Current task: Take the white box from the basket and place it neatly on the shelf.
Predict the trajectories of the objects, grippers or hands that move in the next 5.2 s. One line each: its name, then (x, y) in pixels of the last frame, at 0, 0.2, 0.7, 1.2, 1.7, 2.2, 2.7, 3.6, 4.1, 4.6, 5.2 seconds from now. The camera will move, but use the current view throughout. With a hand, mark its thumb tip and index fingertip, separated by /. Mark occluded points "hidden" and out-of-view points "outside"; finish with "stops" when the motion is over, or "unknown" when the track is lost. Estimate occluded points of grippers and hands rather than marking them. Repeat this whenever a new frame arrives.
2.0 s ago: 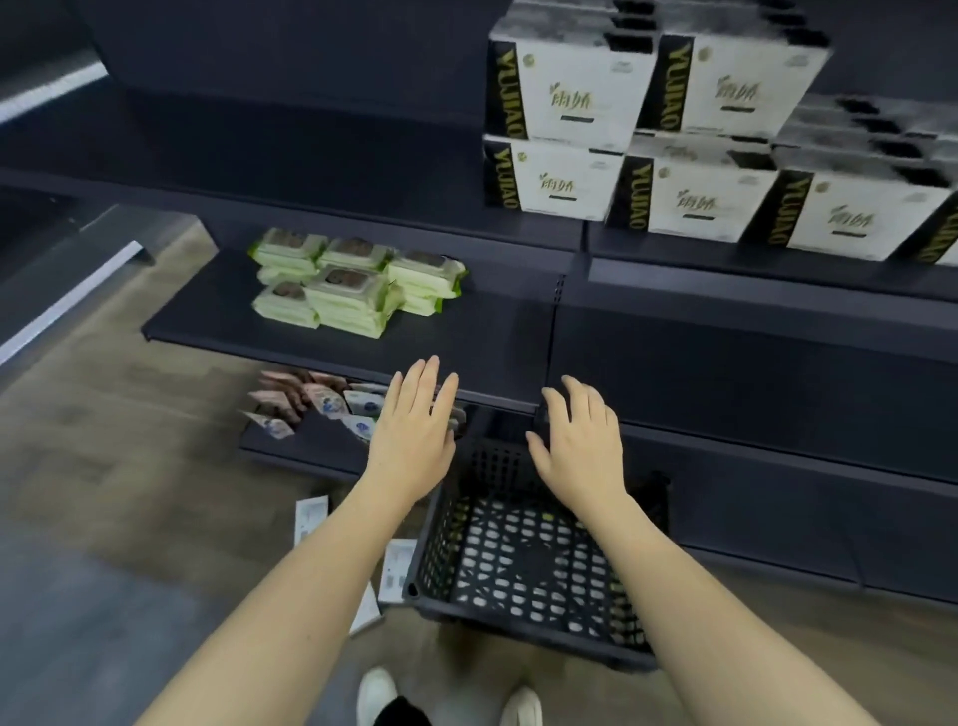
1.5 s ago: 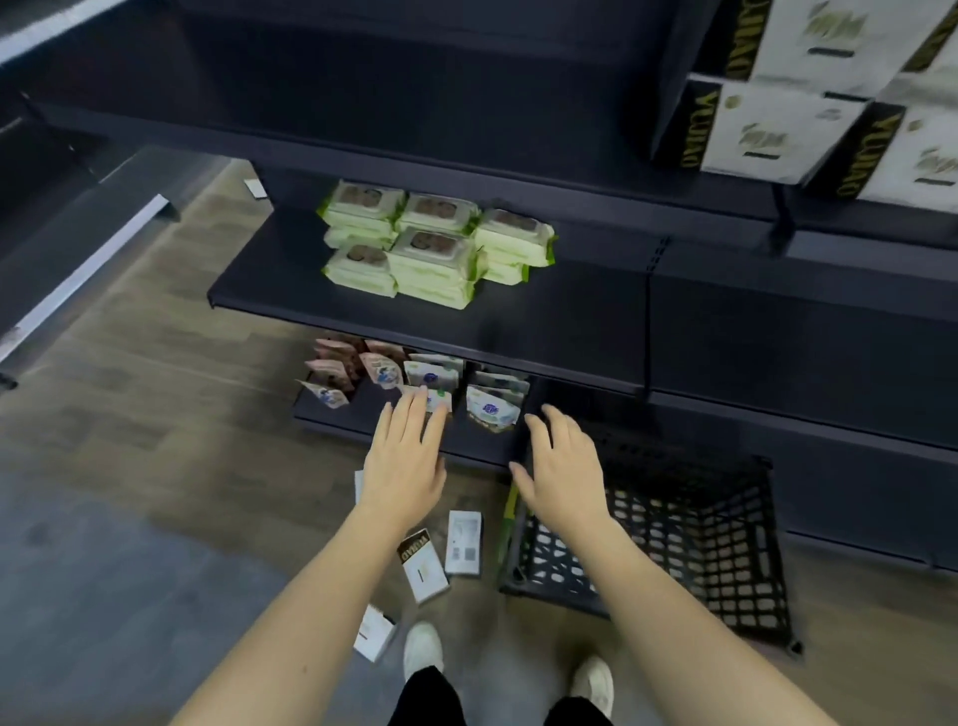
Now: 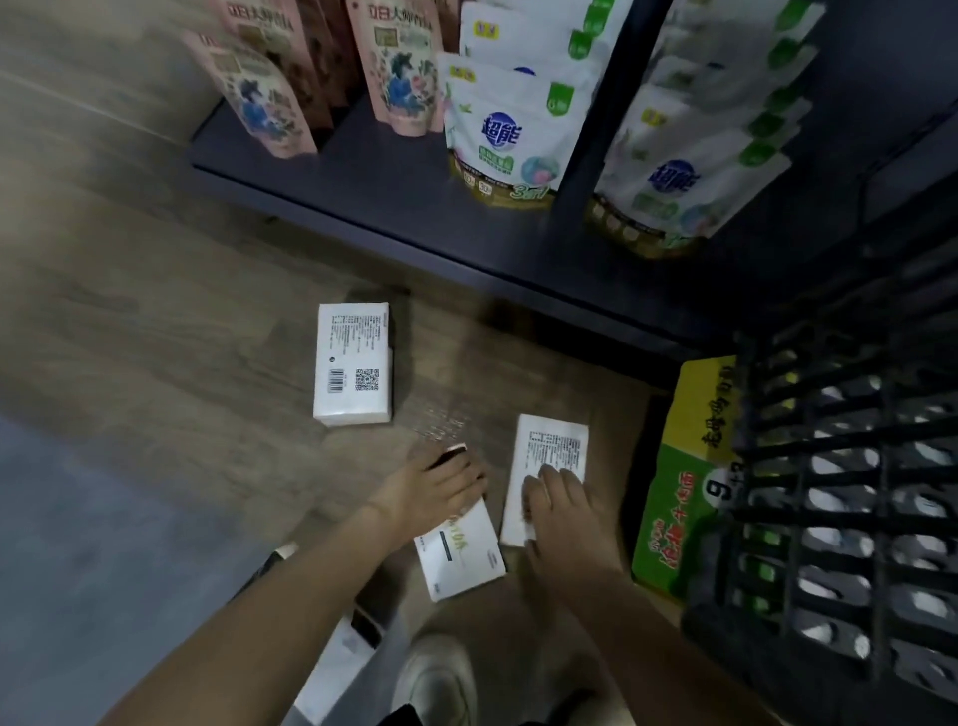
white tissue pack with black and gold end: (452, 527) (450, 524) (425, 495) (346, 322) hidden hidden hidden hidden hidden hidden hidden
left hand: (453, 494)/(498, 474) (441, 497)/(435, 488) (412, 458)/(433, 448) (168, 368)/(285, 160) unknown
right hand: (529, 589)/(534, 516) (529, 565)/(529, 493) (509, 477)/(503, 410) (603, 599)/(597, 325) unknown

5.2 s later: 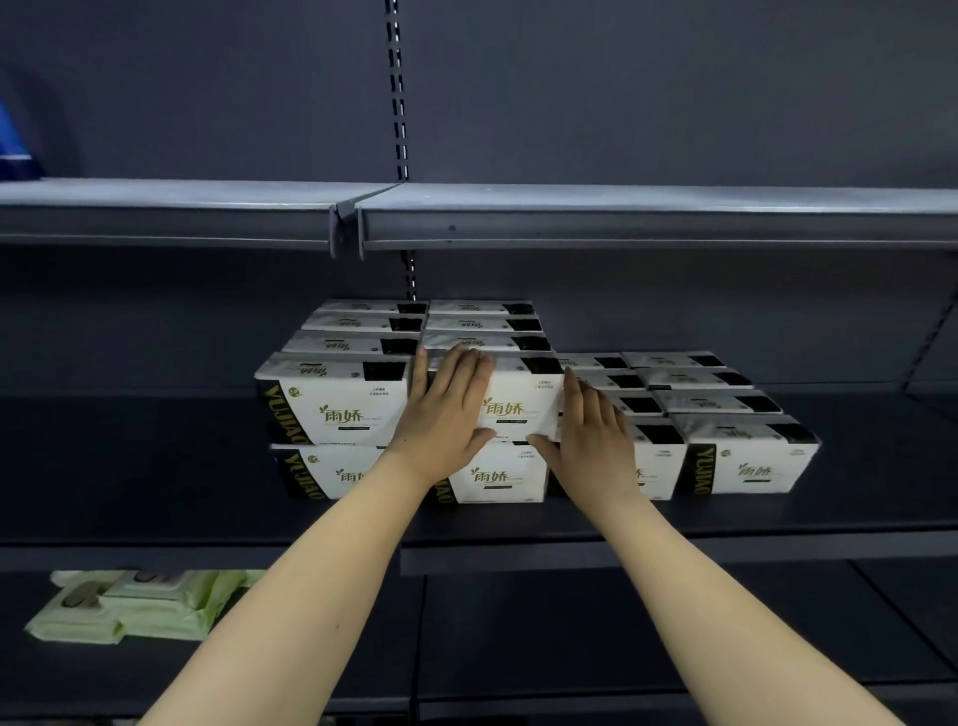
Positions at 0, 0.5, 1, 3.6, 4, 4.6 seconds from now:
left hand: (482, 438)/(473, 358) (498, 443)/(484, 351) (459, 572)/(466, 506) unknown
right hand: (532, 451)/(576, 383) (541, 451)/(583, 375) (520, 560)/(529, 482) unknown

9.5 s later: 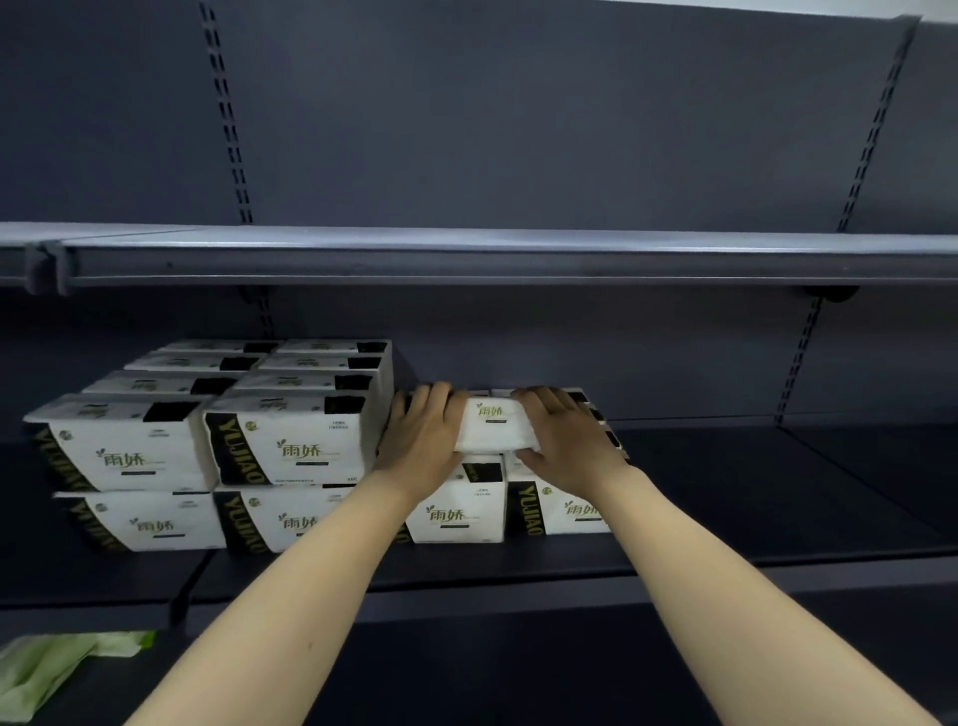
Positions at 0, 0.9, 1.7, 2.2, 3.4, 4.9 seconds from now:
white tissue pack with black and gold end: (479, 422) (473, 434) (474, 431) (473, 443) (446, 392) (455, 361)
left hand: (442, 477)/(449, 411) (478, 474)/(473, 378) (496, 433)/(450, 381) (476, 481)/(463, 383) (436, 404)/(439, 343) (430, 375)/(428, 329)
right hand: (514, 441)/(511, 384) (485, 464)/(489, 382) (500, 423)/(519, 376) (506, 401)/(509, 393) (478, 448)/(446, 381) (475, 373)/(472, 341)

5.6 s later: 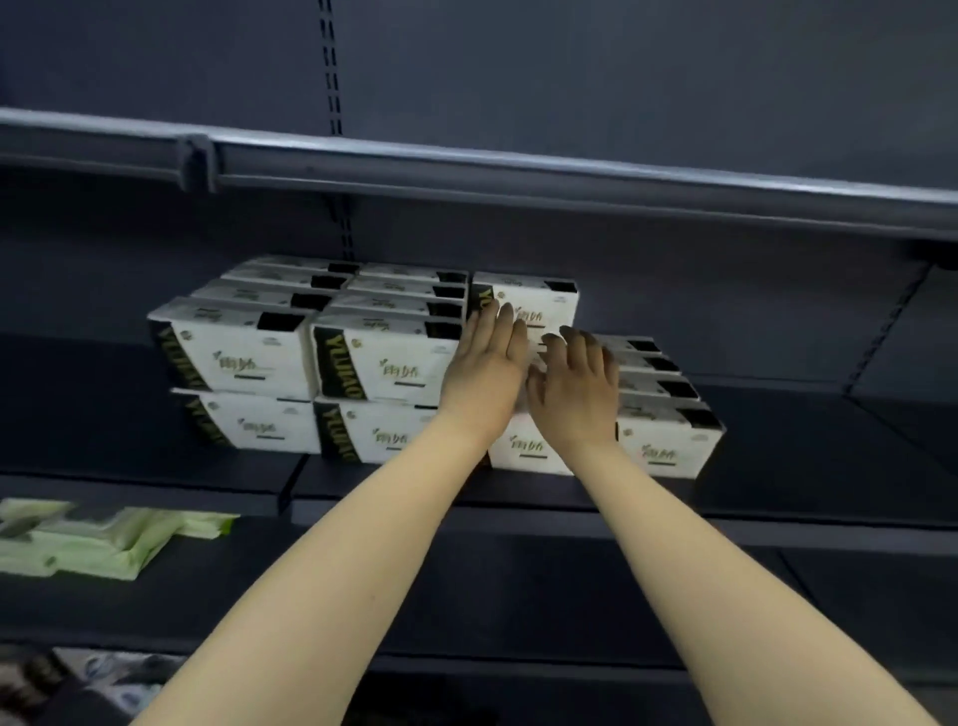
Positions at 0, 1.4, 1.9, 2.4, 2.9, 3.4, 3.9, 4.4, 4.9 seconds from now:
left hand: (511, 369)/(510, 308) outside outside outside outside outside outside outside outside/(49, 709)
right hand: (537, 369)/(551, 355) outside outside outside outside outside outside outside outside

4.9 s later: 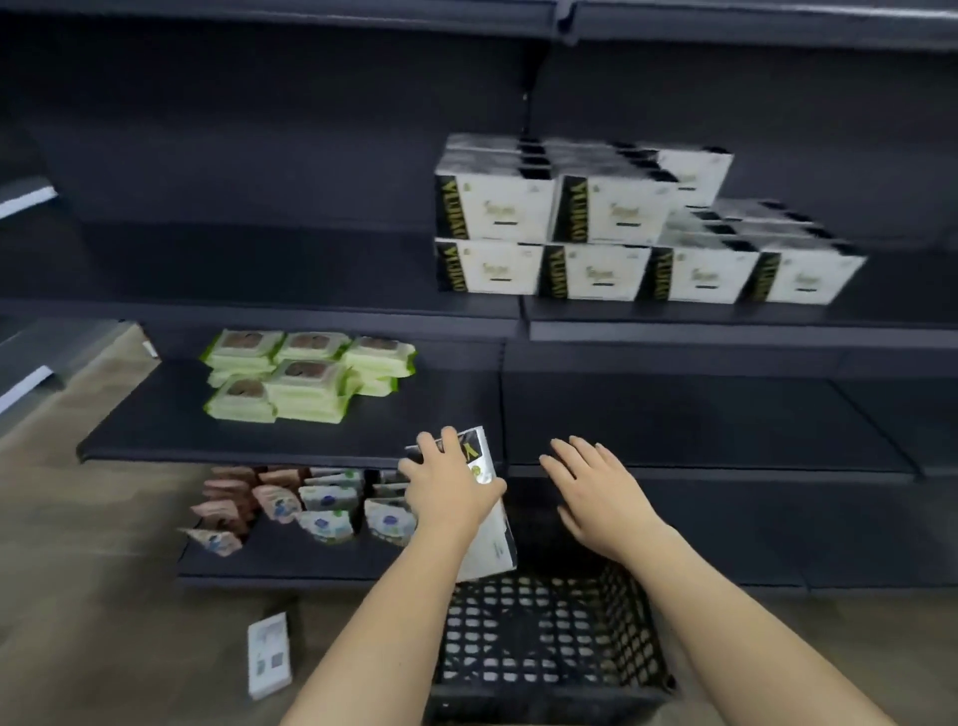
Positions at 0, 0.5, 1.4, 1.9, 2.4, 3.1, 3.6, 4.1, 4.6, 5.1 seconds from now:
white tissue pack with black and gold end: (470, 504) (689, 413) (769, 214) (795, 161) (787, 166) (788, 174) (769, 161) (747, 185) (737, 174) (721, 168)
left hand: (499, 474)/(446, 427) (704, 401)/(662, 339) (800, 210)/(762, 148) (810, 152)/(769, 101) (811, 152)/(767, 112) (732, 154)/(821, 137) (703, 179)/(740, 125) (698, 221)/(710, 153) (692, 204)/(713, 148) (672, 195)/(692, 143)
right hand: (578, 549)/(562, 485) (754, 425)/(748, 365) (819, 280)/(819, 236) (804, 233)/(806, 188) (780, 220)/(782, 184) (778, 222)/(777, 193) (794, 210)/(800, 177) (755, 211)/(774, 164) (746, 200)/(757, 163) (722, 192)/(729, 159)

